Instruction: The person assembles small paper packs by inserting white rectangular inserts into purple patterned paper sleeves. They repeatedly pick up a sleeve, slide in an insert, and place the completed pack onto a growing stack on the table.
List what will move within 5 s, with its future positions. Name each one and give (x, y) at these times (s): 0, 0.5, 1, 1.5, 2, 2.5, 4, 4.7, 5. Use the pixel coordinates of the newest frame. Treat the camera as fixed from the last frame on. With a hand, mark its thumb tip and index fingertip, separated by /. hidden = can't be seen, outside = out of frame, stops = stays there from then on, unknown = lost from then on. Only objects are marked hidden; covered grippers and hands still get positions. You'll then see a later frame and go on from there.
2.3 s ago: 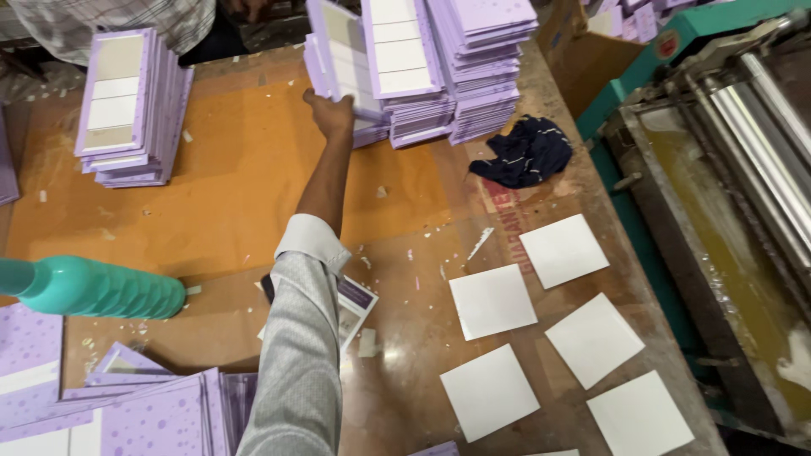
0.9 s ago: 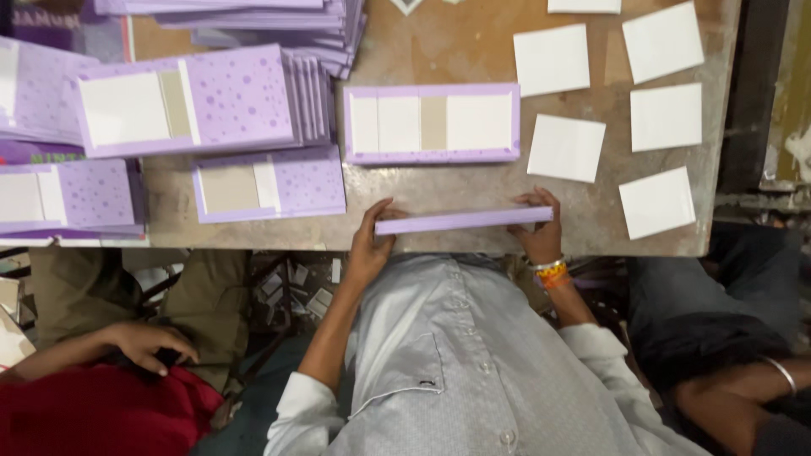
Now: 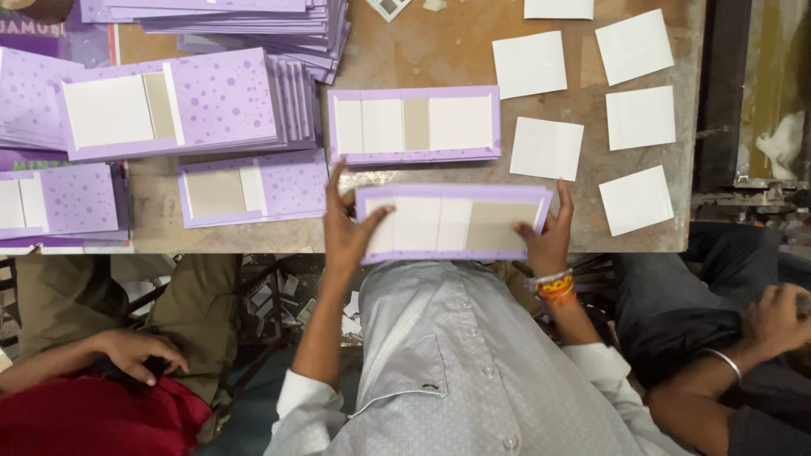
bundle of purple covers: (452, 223) (410, 113) (420, 121) (430, 124) (435, 123) hidden hidden hidden hidden
stack of purple covers: (414, 125) (414, 125) (421, 126) (430, 127) (435, 128) (433, 125) (426, 138) stops
purple-edged cardboard cover: hidden hidden hidden hidden hidden (433, 122) (426, 135) stops
left hand: (390, 209)/(342, 161) (343, 123)/(311, 63) (353, 115)/(324, 111) (369, 119)/(330, 107) (346, 110)/(333, 113) (413, 194)/(396, 194) (416, 134)/(418, 86) (408, 101)/(390, 47) (377, 140)/(318, 101)
right hand: (510, 220)/(557, 181) (470, 106)/(517, 71) (509, 101)/(510, 100) (523, 91)/(499, 106) (534, 93)/(508, 106) (461, 60)/(461, 48) (454, 172)/(413, 177) (464, 212)/(447, 204) (536, 165)/(549, 154)

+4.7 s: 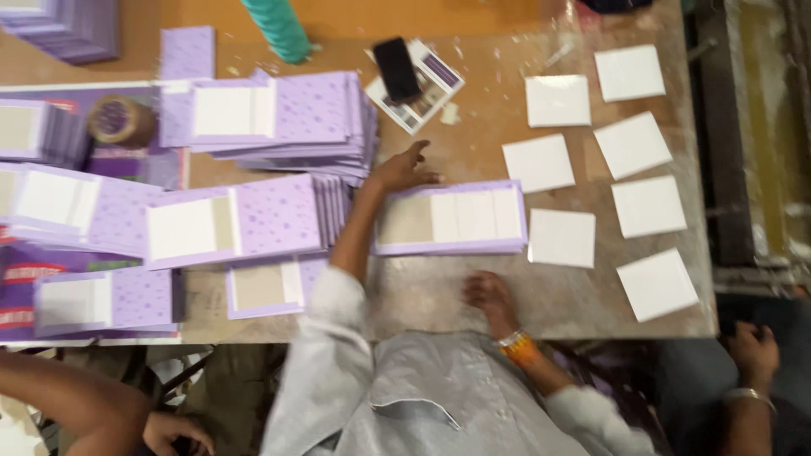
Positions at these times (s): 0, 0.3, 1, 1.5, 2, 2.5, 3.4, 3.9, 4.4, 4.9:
stack of purple covers: (450, 218) (454, 216) (461, 186) stops
purple-edged cardboard cover: (450, 215) (454, 213) (456, 191) stops
left hand: (437, 186)/(421, 145) (411, 218)/(362, 189) (420, 222)/(368, 184) (442, 352)/(385, 238) (547, 372)/(493, 239) (589, 388)/(528, 252) (456, 250)/(444, 222) (456, 239)/(449, 220) (461, 240)/(454, 221) (463, 244)/(457, 226)
right hand: (491, 280)/(475, 274) (555, 236)/(566, 226) (537, 226)/(568, 211) (538, 254)/(560, 235) (577, 264)/(594, 247) (742, 345)/(607, 353) (535, 272)/(533, 263) (538, 252)/(540, 253) (539, 260)/(546, 262) (535, 259)/(542, 260)

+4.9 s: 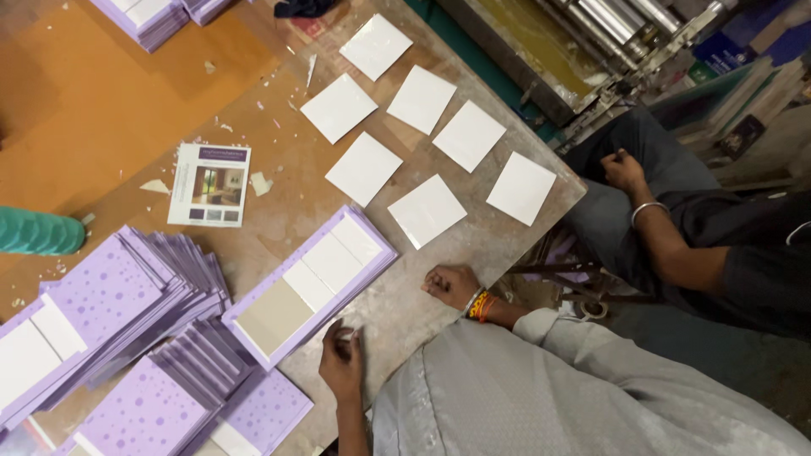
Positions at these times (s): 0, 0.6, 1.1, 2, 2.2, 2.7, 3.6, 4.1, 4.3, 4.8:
purple-edged cardboard cover: (310, 285) (310, 285) (307, 267) (351, 321) (375, 342) (380, 337) (373, 335) (375, 334) (378, 334) (385, 330)
purple dotted sheet with white back: (427, 212) (427, 212) (427, 212) (427, 212) (427, 212) (427, 212) (412, 209) (433, 246) (427, 277) (419, 311)
left hand: (353, 334)/(336, 322) (372, 316)/(354, 299) (310, 351)/(291, 345) (308, 407)/(265, 409) (342, 426)/(301, 423) (352, 408)/(323, 405) (410, 349)/(394, 343) (419, 346)/(384, 319) (422, 340)/(396, 308) (408, 338)/(408, 328)
right hand: (423, 287)/(429, 281) (418, 253)/(421, 239) (361, 229)/(364, 202) (421, 282)/(409, 251) (438, 300)/(425, 274) (467, 244)/(447, 231) (454, 192)/(437, 196) (449, 223)/(450, 215) (447, 272)/(448, 257) (441, 302)/(435, 288)

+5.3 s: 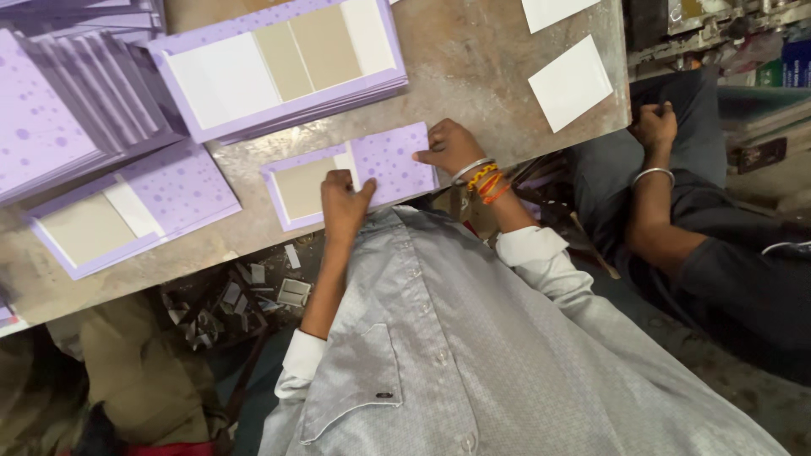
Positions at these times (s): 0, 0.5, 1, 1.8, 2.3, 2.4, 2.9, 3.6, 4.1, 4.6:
purple-edged cardboard cover: (350, 176) (342, 176) (345, 175) (344, 171) (347, 168) (347, 171) (345, 169) (355, 165) (360, 159) (360, 159)
purple-edged cardboard cover: (278, 62) (278, 62) (278, 62) (278, 62) (278, 62) (278, 62) (278, 62) (278, 62) (292, 58) (298, 51)
purple dotted sheet with white back: (390, 165) (388, 162) (388, 161) (391, 160) (392, 158) (391, 161) (392, 160) (397, 149) (400, 140) (400, 140)
left hand: (374, 183)/(357, 181) (371, 182)/(350, 183) (373, 183)/(352, 181) (372, 181)/(355, 177) (375, 176)/(332, 160) (374, 178)/(332, 160) (372, 177)/(333, 163) (330, 216)/(288, 201) (248, 124)/(186, 107) (271, 115)/(207, 89)
right hand: (416, 159)/(429, 150) (410, 157)/(424, 148) (411, 156)/(427, 147) (414, 157)/(427, 144) (415, 147)/(435, 117) (415, 138)/(436, 114) (416, 133)/(436, 109) (445, 164)/(453, 140) (400, 56)/(416, 24) (415, 38)/(427, 17)

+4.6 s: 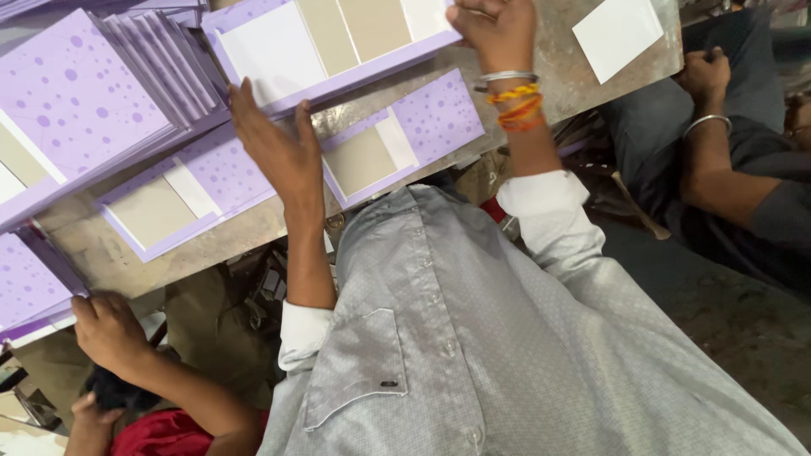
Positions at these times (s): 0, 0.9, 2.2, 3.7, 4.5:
purple-edged cardboard cover: (329, 35) (419, 137) (451, 126) (407, 158) (409, 154)
purple dotted sheet with white back: (617, 33) (617, 33) (677, 81) (446, 136) (454, 131)
left hand: (304, 104)/(241, 81) (355, 161)/(325, 131) (516, 153)/(496, 104) (431, 162)/(410, 165) (436, 158)/(418, 159)
right hand: (452, 11)/outside (499, 116)/(508, 96) (740, 57)/(757, 37) (482, 142)/(495, 135) (484, 135)/(497, 127)

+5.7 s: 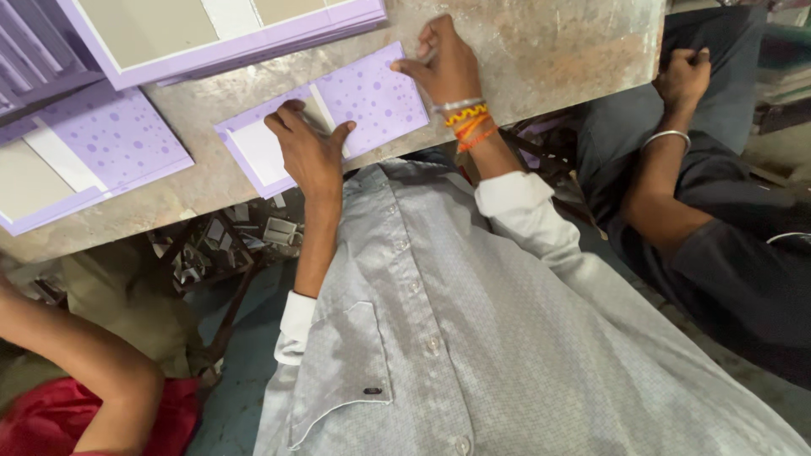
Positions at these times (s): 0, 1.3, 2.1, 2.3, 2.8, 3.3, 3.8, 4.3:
purple-edged cardboard cover: (228, 20) (228, 3) outside (241, 4) (321, 131) (323, 121) (315, 137) (317, 149)
purple dotted sheet with white back: outside outside outside outside outside outside outside (459, 133)
left hand: (355, 125)/(296, 104) (185, 75)/(106, 64) (176, 57)/(109, 38) (161, 54)/(88, 37) (265, 191)/(207, 169) (254, 179)/(207, 158) (304, 156)/(273, 128) (423, 153)/(407, 108)
right hand: (396, 67)/(429, 37) outside outside outside (429, 106)/(438, 73) (569, 19)/outside outside (511, 128)/(508, 97)

